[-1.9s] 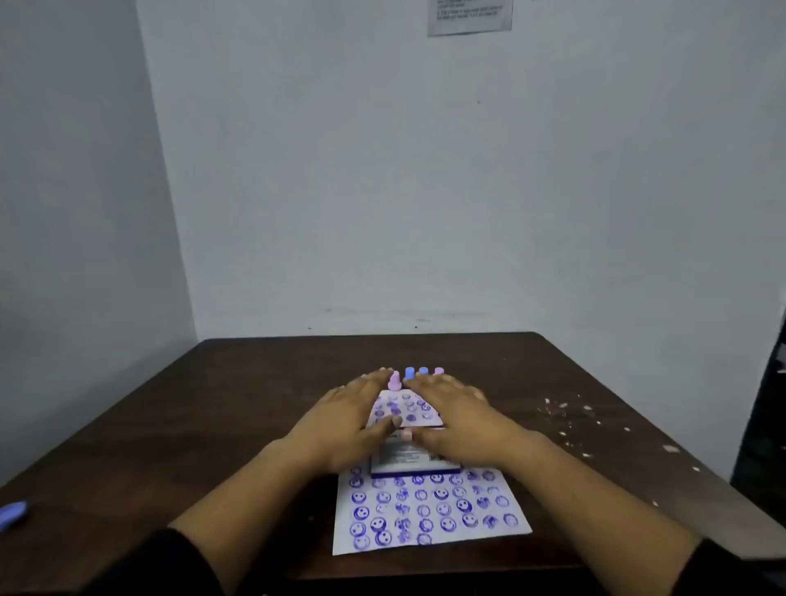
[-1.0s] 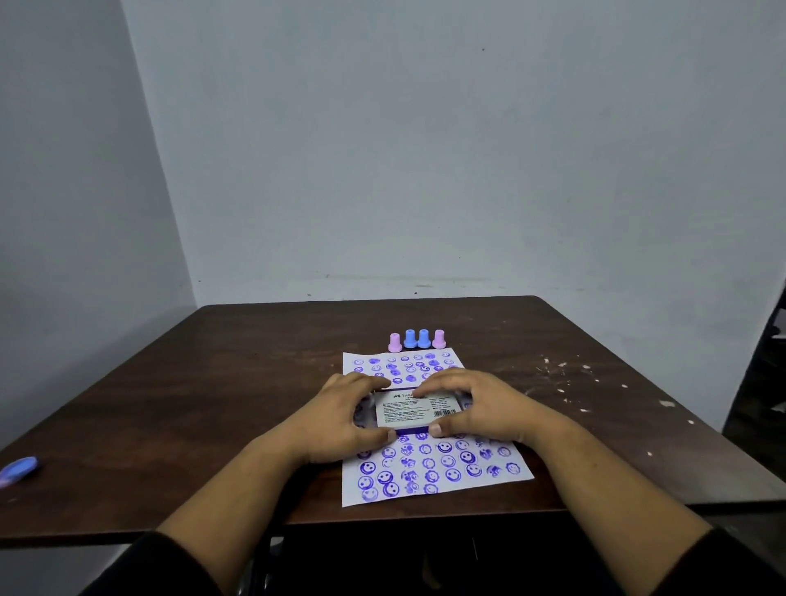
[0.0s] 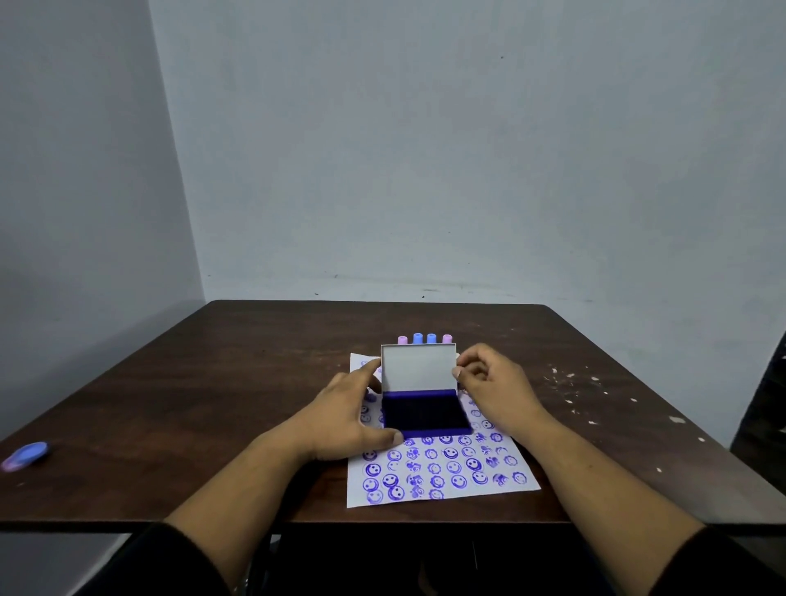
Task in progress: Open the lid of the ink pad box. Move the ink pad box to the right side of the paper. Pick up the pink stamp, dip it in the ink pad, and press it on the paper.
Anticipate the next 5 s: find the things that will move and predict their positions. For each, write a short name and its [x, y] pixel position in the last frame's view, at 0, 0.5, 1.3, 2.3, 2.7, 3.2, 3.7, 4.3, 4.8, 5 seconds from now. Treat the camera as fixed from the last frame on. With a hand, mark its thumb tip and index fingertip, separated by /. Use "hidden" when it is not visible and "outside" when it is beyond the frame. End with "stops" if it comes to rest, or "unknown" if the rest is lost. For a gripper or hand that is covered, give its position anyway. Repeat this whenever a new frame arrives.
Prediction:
purple ink pad box with lid: [422, 399] [420, 401] [418, 402] [478, 383] [485, 384] [472, 384] stops
pink stamp: [447, 339] [447, 339] [447, 339] [447, 339] [447, 339] [447, 339] [443, 342] [451, 338] [472, 375] [471, 379]
left hand: [401, 434]/[389, 356] [402, 433]/[385, 373] [403, 433]/[377, 367] [405, 436]/[375, 369] [403, 432]/[374, 373] [400, 428]/[370, 369] [400, 424]/[369, 367] [397, 418]/[370, 368] [382, 398]/[366, 363] [380, 398]/[367, 362]
right hand: [456, 369]/[458, 370] [448, 378]/[445, 373] [418, 430]/[425, 367] [491, 402]/[489, 351] [503, 405]/[497, 356] [456, 331]/[458, 308] [447, 337]/[442, 334] [453, 336]/[454, 335] [468, 375]/[476, 371] [468, 379]/[473, 375]

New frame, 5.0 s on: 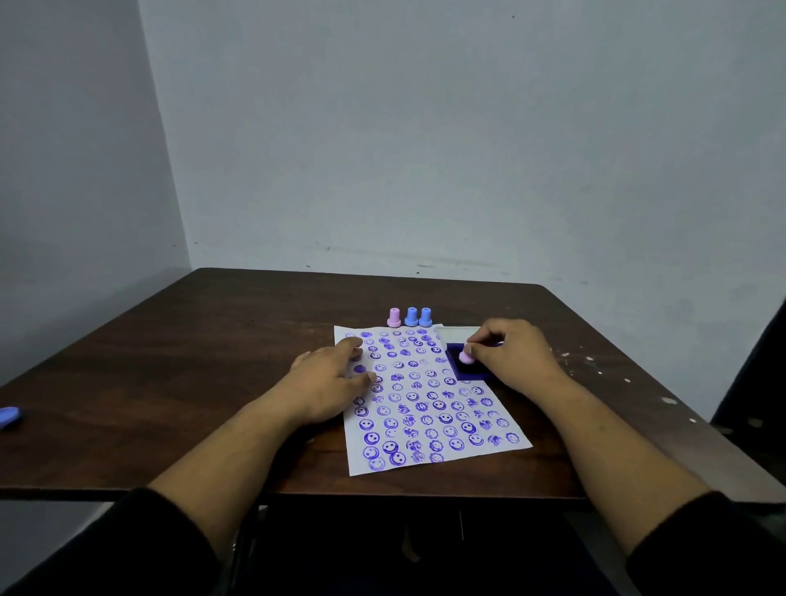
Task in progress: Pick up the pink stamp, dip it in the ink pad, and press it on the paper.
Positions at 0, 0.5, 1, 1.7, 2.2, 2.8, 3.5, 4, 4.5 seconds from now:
pink stamp: [467, 355] [467, 354] [464, 349] [457, 440] [451, 450] [452, 449] [466, 298] [443, 304] [442, 315]
right hand: [464, 355]/[469, 351] [461, 355]/[470, 353] [461, 348]/[470, 341] [457, 443]/[464, 425] [454, 452]/[459, 443] [454, 453]/[459, 443] [467, 297]/[475, 277] [446, 306]/[444, 296] [445, 316]/[443, 304]

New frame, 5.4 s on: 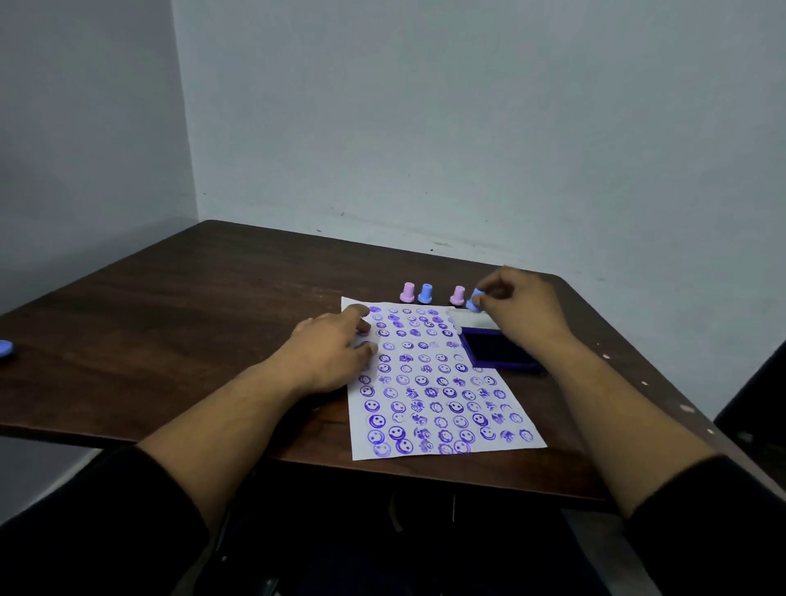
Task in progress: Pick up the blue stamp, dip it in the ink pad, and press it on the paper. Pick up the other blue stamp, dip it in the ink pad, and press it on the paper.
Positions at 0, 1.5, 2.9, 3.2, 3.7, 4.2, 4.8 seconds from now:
blue stamp: [475, 301] [492, 360] [484, 441] [485, 442] [482, 302] [440, 278] [440, 294]
right hand: [478, 301]/[479, 297] [492, 361]/[499, 354] [487, 445]/[494, 436] [492, 440]/[495, 433] [490, 298]/[491, 298] [454, 274]/[443, 256] [442, 289]/[442, 270]

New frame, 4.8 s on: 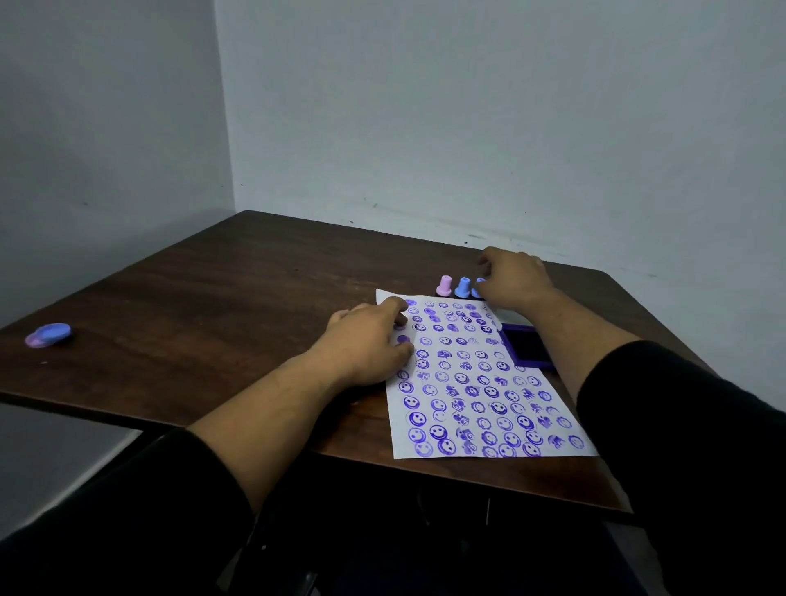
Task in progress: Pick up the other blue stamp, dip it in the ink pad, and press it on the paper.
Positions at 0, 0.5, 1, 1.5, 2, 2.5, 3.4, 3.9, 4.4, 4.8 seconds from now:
blue stamp: [463, 288] [474, 271] [524, 324] [523, 337] [536, 328] [566, 432] [553, 446] [581, 382] [501, 263] [462, 277]
right hand: [481, 283]/[482, 264] [481, 269]/[474, 265] [523, 324]/[527, 321] [517, 332]/[526, 334] [533, 325]/[541, 325] [567, 434]/[576, 421] [557, 449]/[562, 439] [588, 386]/[600, 375] [506, 261]/[511, 251] [469, 276]/[460, 263]

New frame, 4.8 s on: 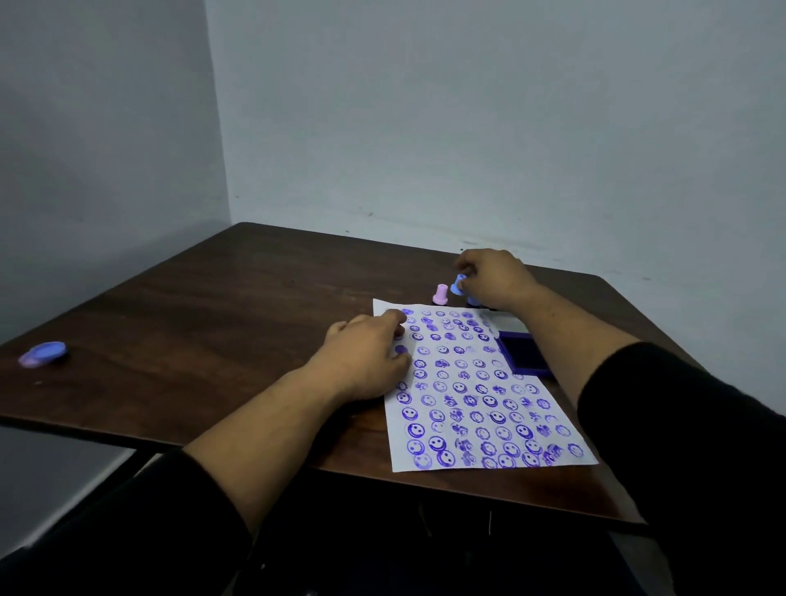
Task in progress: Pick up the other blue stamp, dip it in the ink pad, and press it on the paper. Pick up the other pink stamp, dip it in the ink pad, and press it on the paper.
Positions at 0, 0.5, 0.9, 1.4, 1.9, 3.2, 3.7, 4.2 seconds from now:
pink stamp: [441, 295] [441, 295] [440, 294] [438, 290] [525, 306] [536, 344] [584, 439] [571, 450]
right hand: [464, 284]/[456, 272] [461, 292]/[453, 276] [436, 293]/[430, 271] [442, 280]/[433, 276] [527, 301]/[529, 300] [532, 340]/[543, 339] [583, 441]/[593, 434] [574, 451]/[581, 446]

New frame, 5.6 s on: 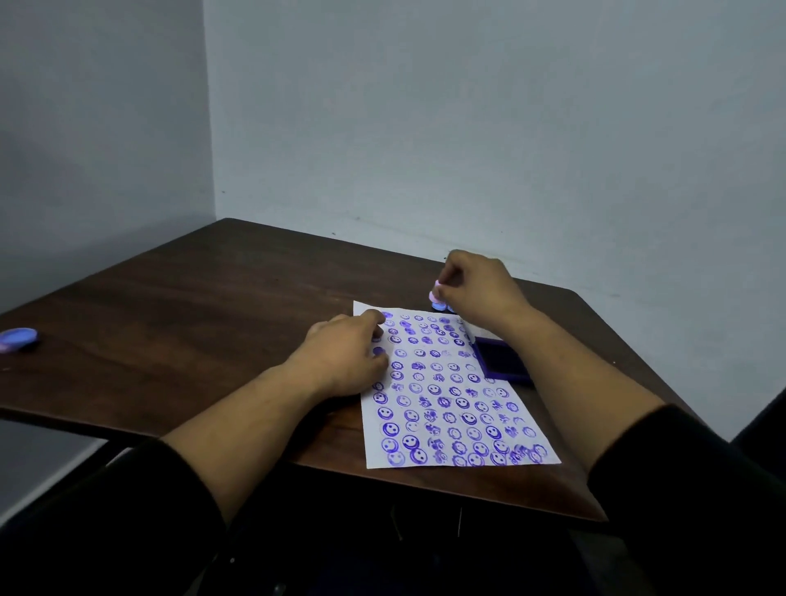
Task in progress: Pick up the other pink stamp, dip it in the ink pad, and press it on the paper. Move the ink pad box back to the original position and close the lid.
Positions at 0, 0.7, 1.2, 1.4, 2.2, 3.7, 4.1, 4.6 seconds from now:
purple ink pad box with lid: [497, 355] [497, 355] [497, 355] [497, 355] [515, 358] [443, 350] [447, 352] [449, 347]
pink stamp: [436, 292] [412, 300] stops
left hand: [383, 349]/[383, 312] [382, 349]/[381, 316] [383, 351]/[383, 314] [384, 351]/[383, 317] [399, 354]/[396, 331] [412, 361]/[401, 331] stops
right hand: [439, 293]/[445, 289] [414, 298]/[420, 296] [416, 291]/[417, 289] [429, 281]/[424, 278] [541, 343]/[531, 346] [467, 342]/[469, 344] [472, 341]/[476, 338] [478, 338]/[474, 338]

